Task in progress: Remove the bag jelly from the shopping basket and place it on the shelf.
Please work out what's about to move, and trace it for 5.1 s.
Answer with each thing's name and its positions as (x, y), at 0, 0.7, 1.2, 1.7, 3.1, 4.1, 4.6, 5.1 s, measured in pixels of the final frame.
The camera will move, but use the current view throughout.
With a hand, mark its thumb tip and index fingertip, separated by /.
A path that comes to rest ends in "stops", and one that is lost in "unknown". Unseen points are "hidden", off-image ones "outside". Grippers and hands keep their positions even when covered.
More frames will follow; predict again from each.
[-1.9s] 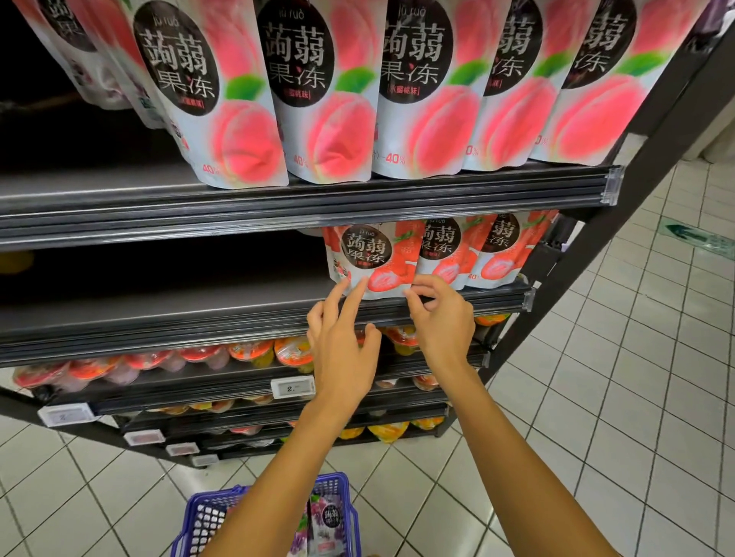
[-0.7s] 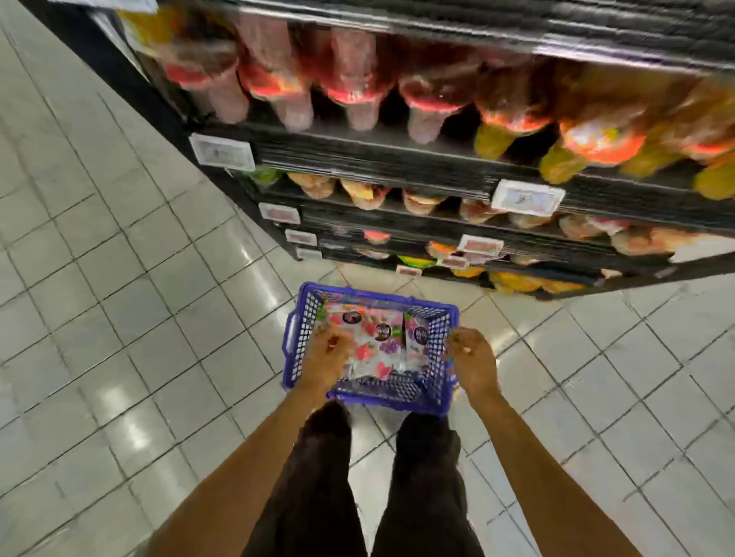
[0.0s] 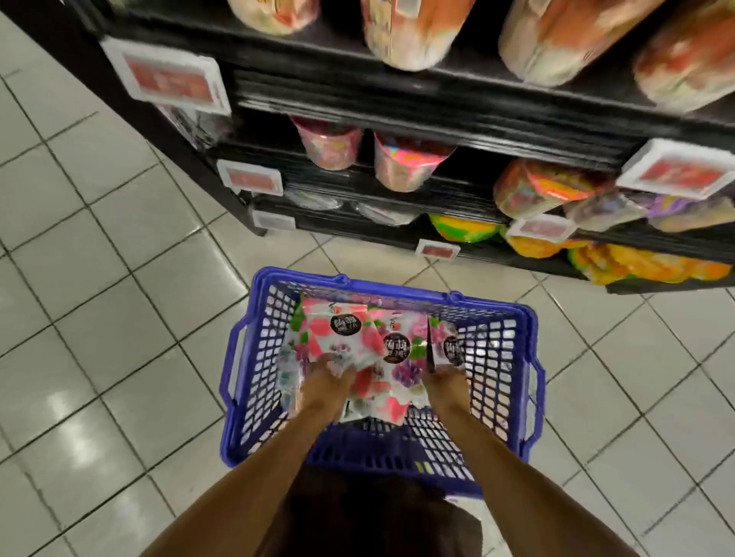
pink peach jelly pouch: (343, 335) (360, 343) hidden hidden hidden hidden hidden hidden
purple grape jelly pouch: (447, 347) (455, 369) hidden hidden hidden hidden hidden hidden
left hand: (354, 365)/(334, 357) (377, 381)/(360, 360) unknown
right hand: (421, 369)/(424, 378) (443, 397)/(449, 398) unknown

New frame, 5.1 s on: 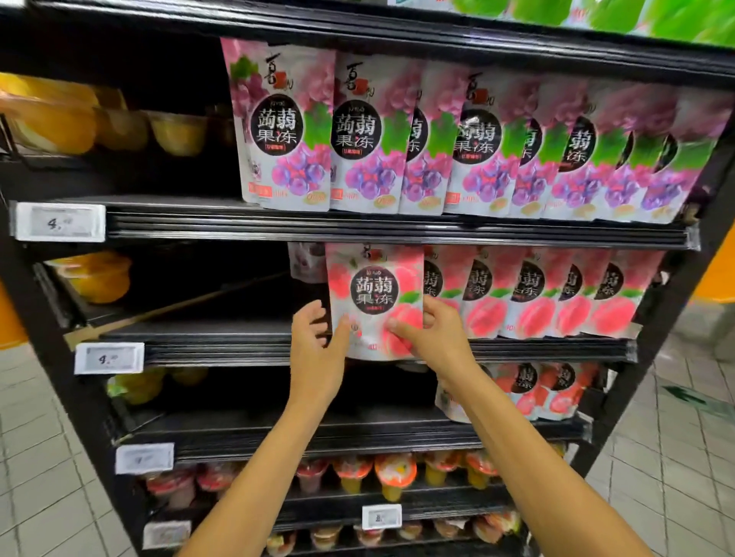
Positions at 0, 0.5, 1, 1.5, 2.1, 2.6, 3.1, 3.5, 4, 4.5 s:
pink peach jelly pouch: (376, 301) (381, 293) (379, 290) (381, 291) hidden hidden hidden hidden hidden (313, 299)
purple grape jelly pouch: hidden hidden hidden hidden outside outside outside outside outside (324, 504)
purple grape jelly pouch: outside outside outside outside outside outside outside outside outside (233, 525)
left hand: (347, 319)/(324, 302) (367, 344)/(354, 305) (369, 345)/(356, 308) (374, 348)/(358, 312) (313, 491)/(323, 483) outside outside outside outside outside/(232, 527)
right hand: (386, 322)/(391, 308) (407, 329)/(406, 319) (407, 324)/(407, 318) (407, 325)/(408, 317) (380, 483)/(375, 480) outside outside outside outside (320, 532)/(341, 495)

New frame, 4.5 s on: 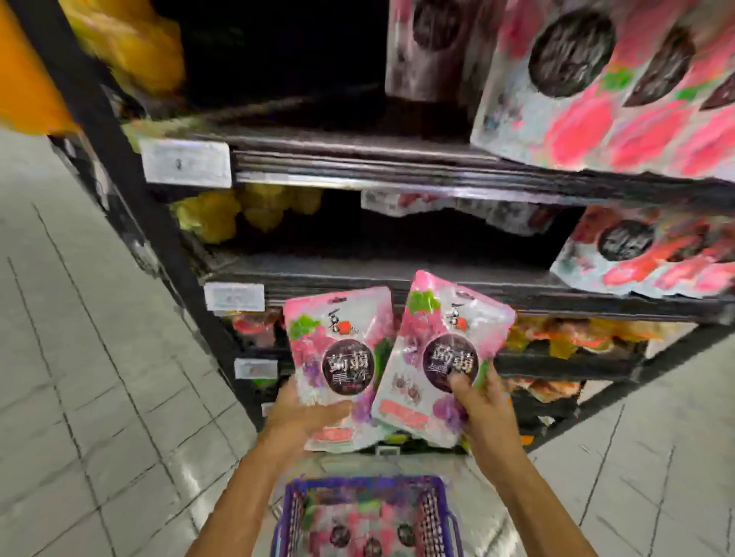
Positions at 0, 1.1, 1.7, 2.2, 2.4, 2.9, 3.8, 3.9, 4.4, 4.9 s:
purple grape jelly pouch: (442, 358) outside outside outside outside outside hidden hidden hidden hidden
purple grape jelly pouch: (341, 369) outside outside outside outside outside outside outside outside outside
left hand: (359, 415)/(334, 370) outside outside outside outside outside outside outside outside outside
right hand: (446, 383)/(455, 352) outside outside outside outside outside outside outside outside outside

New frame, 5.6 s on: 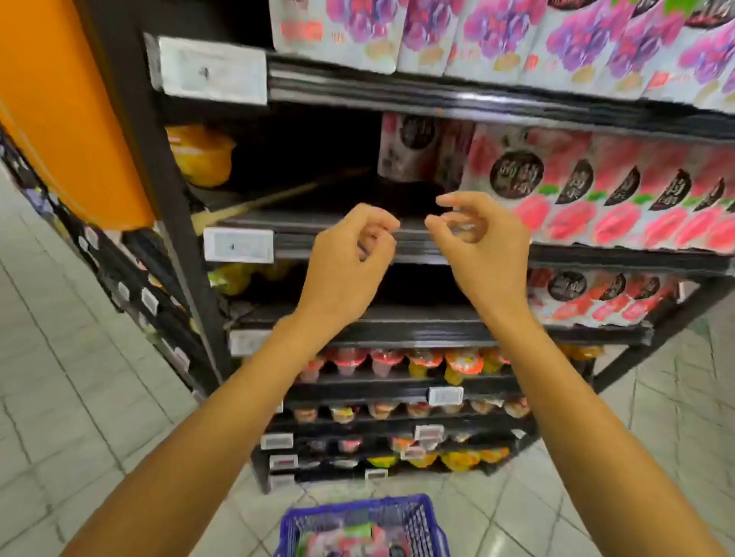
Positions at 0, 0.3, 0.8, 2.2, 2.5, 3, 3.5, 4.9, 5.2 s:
pink peach jelly pouch: hidden (398, 555) (398, 555) (476, 432) (533, 392) (601, 339) (534, 220) (488, 172) (482, 166)
pink peach jelly pouch: hidden outside outside (392, 416) (413, 369) (449, 330) (394, 260) (367, 266) (381, 265)
left hand: (386, 232)/(397, 226) (367, 436)/(375, 436) outside (412, 454)/(367, 415) (437, 418)/(414, 381) (474, 365)/(460, 338) (434, 289)/(402, 257) (408, 292)/(377, 263) (417, 289)/(398, 261)
right hand: (431, 215)/(439, 201) (429, 423)/(428, 423) outside (469, 456)/(477, 458) (518, 421)/(527, 413) (583, 363)/(584, 351) (509, 240)/(517, 235) (448, 220)/(478, 212) (445, 220)/(469, 204)

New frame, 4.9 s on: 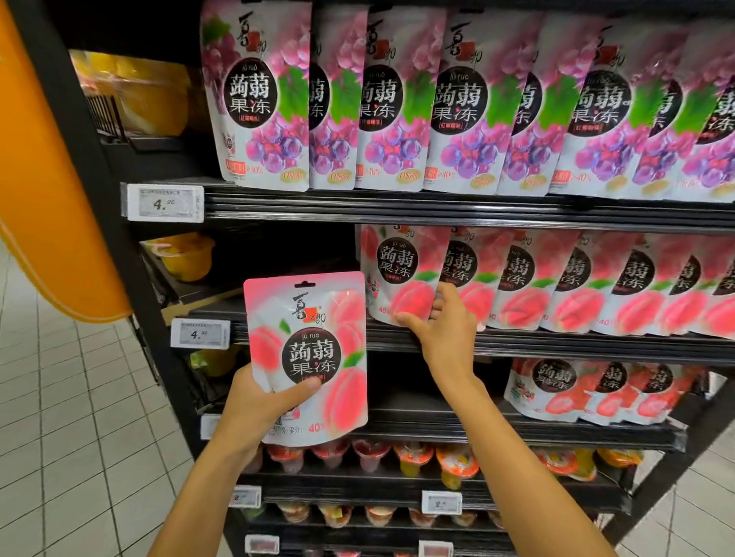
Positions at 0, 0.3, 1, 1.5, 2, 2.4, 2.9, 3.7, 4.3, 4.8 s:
pink peach jelly pouch: (308, 358) (325, 357) (331, 334) (350, 290) (348, 274) (353, 275) (349, 271) (354, 258) stops
left hand: (317, 389)/(308, 357) (334, 386)/(326, 356) (340, 354)/(331, 332) (313, 305)/(291, 282) (350, 334)/(346, 296) (349, 341)/(346, 298) (348, 337)/(338, 292) (312, 494)/(318, 476) outside outside
right hand: (392, 313)/(423, 305) (389, 313)/(413, 297) (401, 315)/(406, 302) (362, 308)/(364, 298) (363, 285)/(362, 278) (388, 315)/(391, 298) (378, 312)/(385, 296) (389, 480)/(397, 473) outside outside

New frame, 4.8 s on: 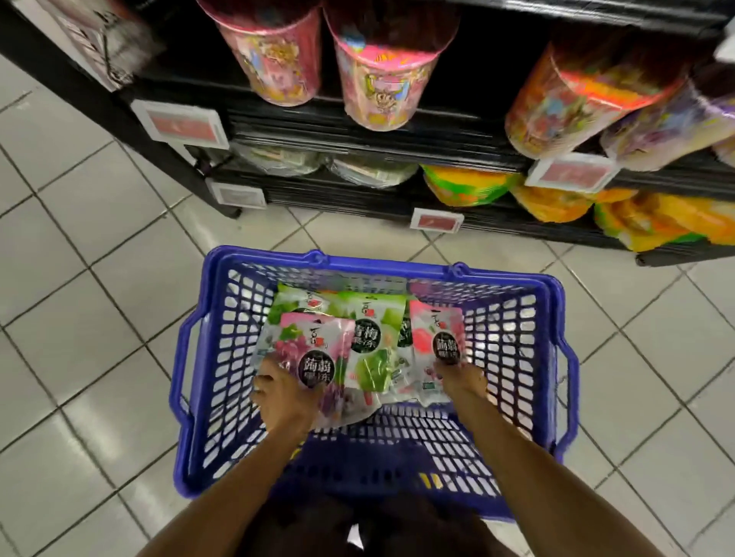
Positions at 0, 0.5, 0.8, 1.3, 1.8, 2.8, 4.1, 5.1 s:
pink peach jelly pouch: (439, 350) (456, 357) hidden hidden hidden hidden hidden hidden
left hand: (327, 385)/(263, 363) (319, 385)/(280, 420) unknown
right hand: (435, 361)/(455, 373) (423, 396)/(450, 363) unknown

